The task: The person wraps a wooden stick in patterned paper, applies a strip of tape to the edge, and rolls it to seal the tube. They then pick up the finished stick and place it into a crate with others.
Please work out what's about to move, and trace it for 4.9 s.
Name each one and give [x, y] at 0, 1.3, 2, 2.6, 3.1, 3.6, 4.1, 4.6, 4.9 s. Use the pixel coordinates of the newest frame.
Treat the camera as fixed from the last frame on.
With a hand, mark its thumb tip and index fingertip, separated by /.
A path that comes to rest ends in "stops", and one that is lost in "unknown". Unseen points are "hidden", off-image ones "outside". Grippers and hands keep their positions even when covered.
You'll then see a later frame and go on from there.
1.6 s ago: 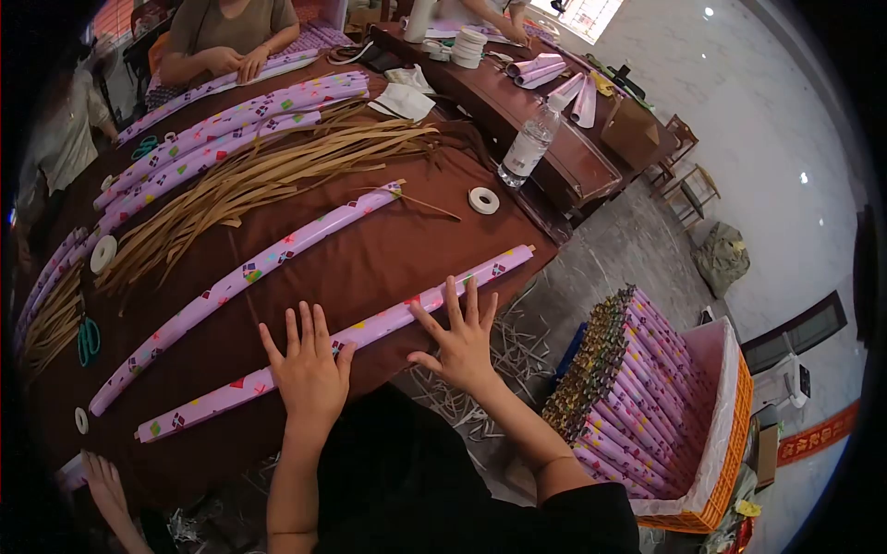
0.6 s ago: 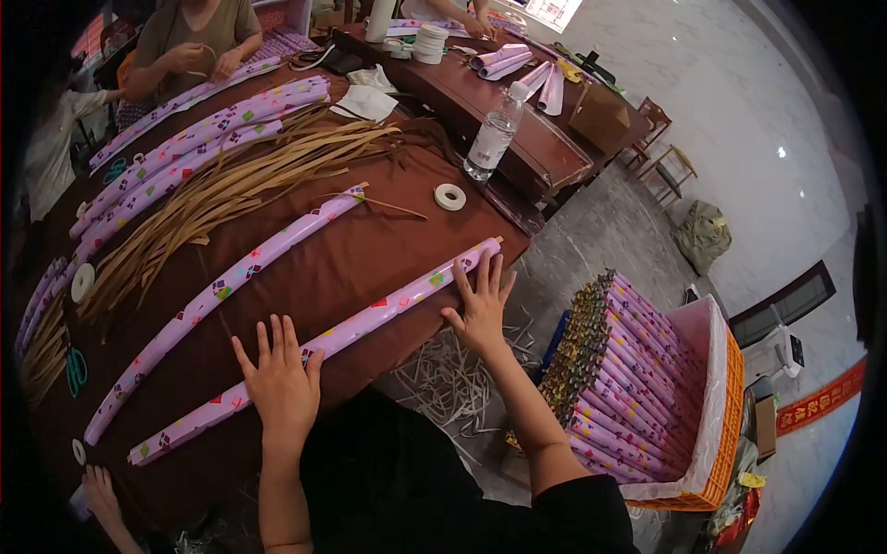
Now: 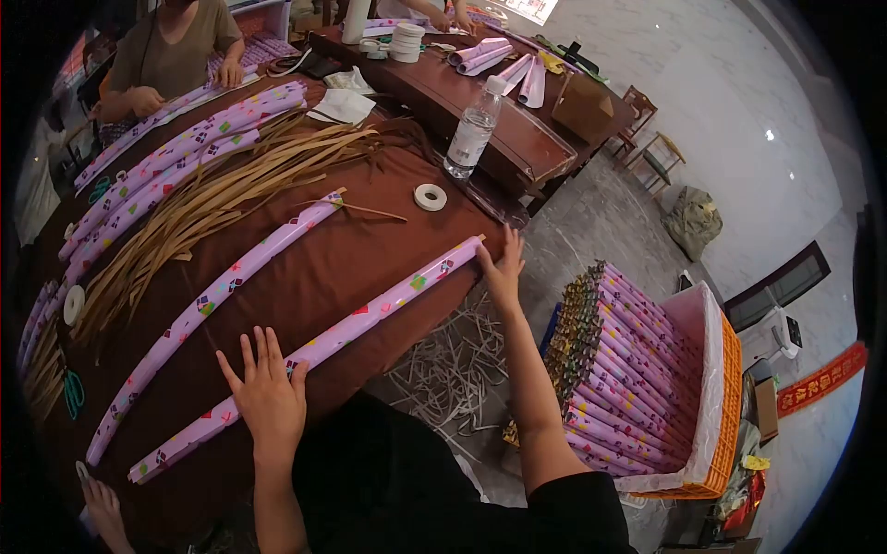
purple patterned paper tube: [319, 349] [318, 348] [323, 350] [311, 356] [297, 364] stops
right hand: [476, 249]/[508, 224] [462, 271]/[480, 230] [419, 283]/[460, 237] [418, 283]/[453, 235] [328, 371]/[316, 328] [328, 399]/[325, 347] [333, 358]/[333, 327] [320, 353]/[329, 315] [321, 356]/[331, 312]

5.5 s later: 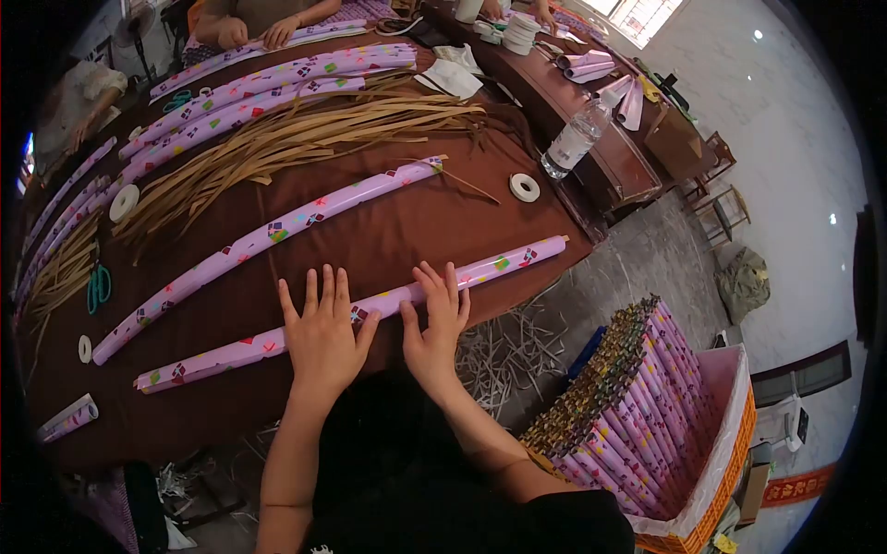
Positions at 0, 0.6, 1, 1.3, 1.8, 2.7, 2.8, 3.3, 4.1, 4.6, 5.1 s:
purple patterned paper tube: [362, 312] [369, 308] [332, 320] [320, 321] [312, 327] [313, 342] [311, 343] [322, 337] [327, 338] [324, 336] [331, 331]
left hand: [372, 311]/[337, 270] [360, 307]/[339, 268] [359, 309]/[332, 272] [339, 304]/[304, 275] [171, 360]/[145, 345] [159, 407]/[148, 379] [158, 410]/[142, 381] [206, 391]/[204, 373] [213, 400]/[206, 368] [212, 392]/[203, 362] [216, 384]/[205, 360]
right hand: [409, 306]/[420, 269] [499, 279]/[517, 241] [435, 268]/[437, 247] [434, 268]/[433, 257] [437, 265]/[434, 254] [457, 253]/[452, 240] [457, 253]/[452, 241] [455, 254]/[450, 244] [458, 253]/[452, 246] [458, 255]/[457, 230] [246, 436]/[226, 373]

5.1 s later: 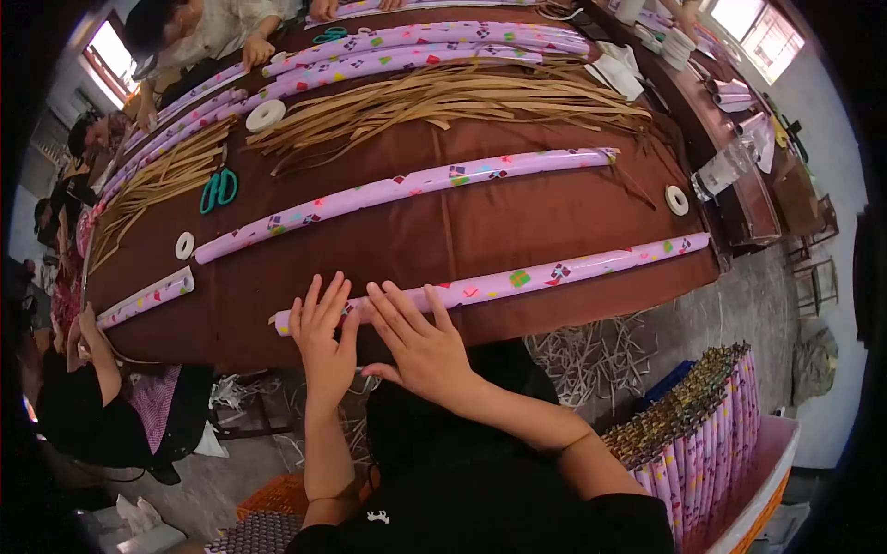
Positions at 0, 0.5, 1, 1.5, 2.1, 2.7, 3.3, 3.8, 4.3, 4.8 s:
purple patterned paper tube: [496, 285] [498, 285] [500, 284] [496, 283] [440, 267] stops
purple patterned paper tube: [409, 184] [409, 184] [409, 184] [409, 184] [409, 184] [382, 100] [409, 142] [406, 146] [456, 158] [481, 152]
left hand: [355, 309]/[347, 282] [357, 306]/[349, 278] [356, 309]/[348, 281] [332, 311]/[320, 277] [354, 299]/[333, 259] [218, 183]/[256, 162] [231, 170]/[241, 130] [242, 168]/[252, 137] [302, 218]/[271, 178] [321, 236]/[268, 187]
right hand: [371, 370]/[375, 300] [572, 305]/[602, 262] [642, 270]/[656, 246] [589, 282]/[613, 235] [488, 239]/[488, 184] [507, 127]/[500, 94] [483, 110]/[484, 80] [285, 152]/[292, 125] [419, 183]/[388, 119] [417, 188]/[406, 120]

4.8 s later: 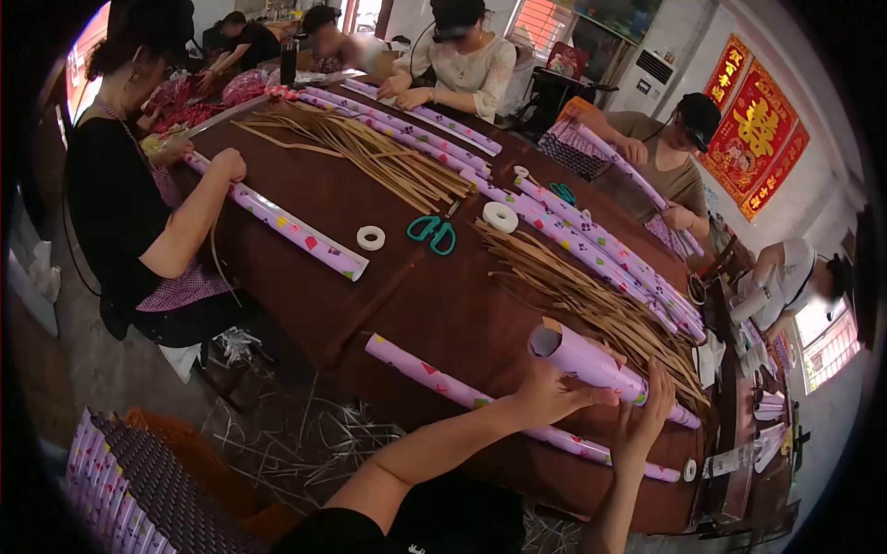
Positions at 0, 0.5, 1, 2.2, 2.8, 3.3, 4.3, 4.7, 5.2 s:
purple patterned paper tube: [624, 382] [592, 383] [576, 372] [571, 367] [567, 373] [556, 378] [588, 449] [601, 394] [510, 366]
left hand: [610, 403]/[608, 353] [598, 387]/[605, 344] [576, 351]/[576, 320] [585, 357]/[576, 313] [602, 382]/[595, 328] [553, 340]/[572, 301] [479, 253]/[477, 234] [455, 245]/[464, 233] [425, 284]/[419, 291]
right hand: [622, 397]/[653, 364] [557, 485]/[619, 348] [564, 457]/[623, 352] [589, 411]/[627, 359] [638, 381]/[662, 356] [637, 432]/[643, 429] [708, 508]/[720, 478] [704, 454]/[689, 441] [625, 464]/[647, 422]

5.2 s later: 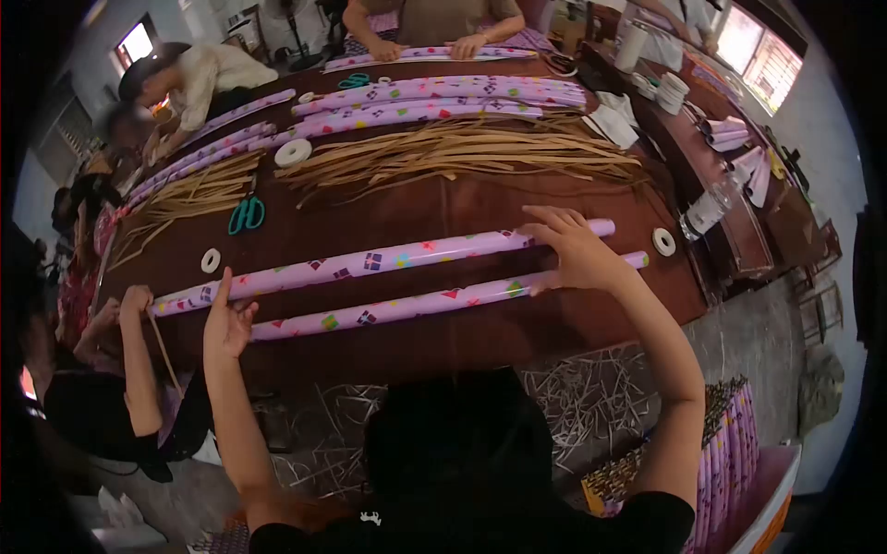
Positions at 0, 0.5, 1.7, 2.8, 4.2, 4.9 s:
purple patterned paper tube: [437, 301] [437, 301] [437, 301] [437, 301] [373, 331] [344, 335]
purple patterned paper tube: [402, 256] [378, 275] [342, 296] [348, 307] [310, 334] [277, 328]
left hand: [227, 271]/[240, 275] [244, 314]/[258, 317] [412, 391]/[414, 371] [426, 367]/[439, 353] [386, 331]/[431, 344] [375, 347]/[392, 320]
right hand: [535, 288]/[526, 229] [526, 299]/[509, 227] [521, 294]/[508, 230] [531, 322]/[514, 245] [545, 346]/[530, 297] [535, 425]/[535, 383]

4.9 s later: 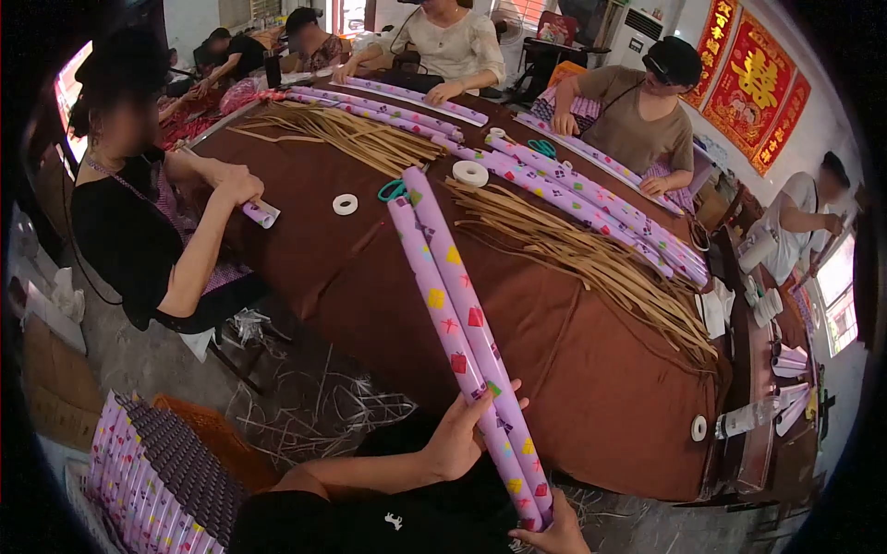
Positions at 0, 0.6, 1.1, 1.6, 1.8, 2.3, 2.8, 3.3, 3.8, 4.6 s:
purple patterned paper tube: [460, 363] [499, 349] [612, 331] [772, 431] [768, 537] outside hidden hidden hidden hidden
purple patterned paper tube: [480, 339] [526, 345] [633, 333] [773, 446] hidden hidden hidden hidden hidden hidden
left hand: [489, 390]/[504, 376] [491, 354]/[511, 344] [588, 330]/[614, 338] [629, 490]/[631, 487] [626, 478]/[620, 482] [623, 446]/[614, 457] [622, 447]/[616, 459] [622, 450]/[618, 463] [621, 451]/[616, 461] [535, 523]/[540, 525]
right hand: [541, 516]/[560, 484] [520, 528]/[529, 502] [508, 536]/[509, 511] [592, 543]/[607, 522] outside/[650, 541] outside outside outside outside [559, 431]/[559, 416]

